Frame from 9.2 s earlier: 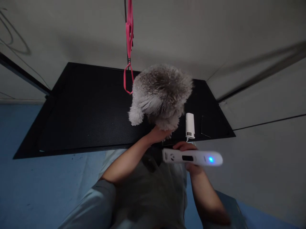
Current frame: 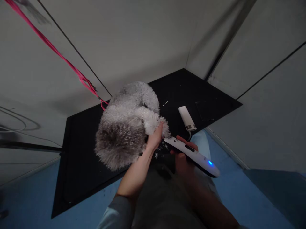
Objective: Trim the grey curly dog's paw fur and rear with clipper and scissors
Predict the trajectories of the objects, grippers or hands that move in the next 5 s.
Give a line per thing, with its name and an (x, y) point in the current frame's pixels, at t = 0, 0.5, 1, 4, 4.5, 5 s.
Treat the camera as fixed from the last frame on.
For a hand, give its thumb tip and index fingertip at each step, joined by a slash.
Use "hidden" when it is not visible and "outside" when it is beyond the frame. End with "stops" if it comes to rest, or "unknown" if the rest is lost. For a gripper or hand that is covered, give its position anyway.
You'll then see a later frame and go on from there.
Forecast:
white electric pet clipper: (192, 155) (189, 159) hidden (194, 160) (188, 162) (182, 169)
right hand: (181, 152)/(186, 146) (175, 155)/(184, 148) unknown

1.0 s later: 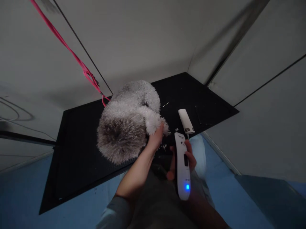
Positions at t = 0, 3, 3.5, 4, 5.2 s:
white electric pet clipper: hidden (192, 162) (186, 163) (181, 170) (177, 164)

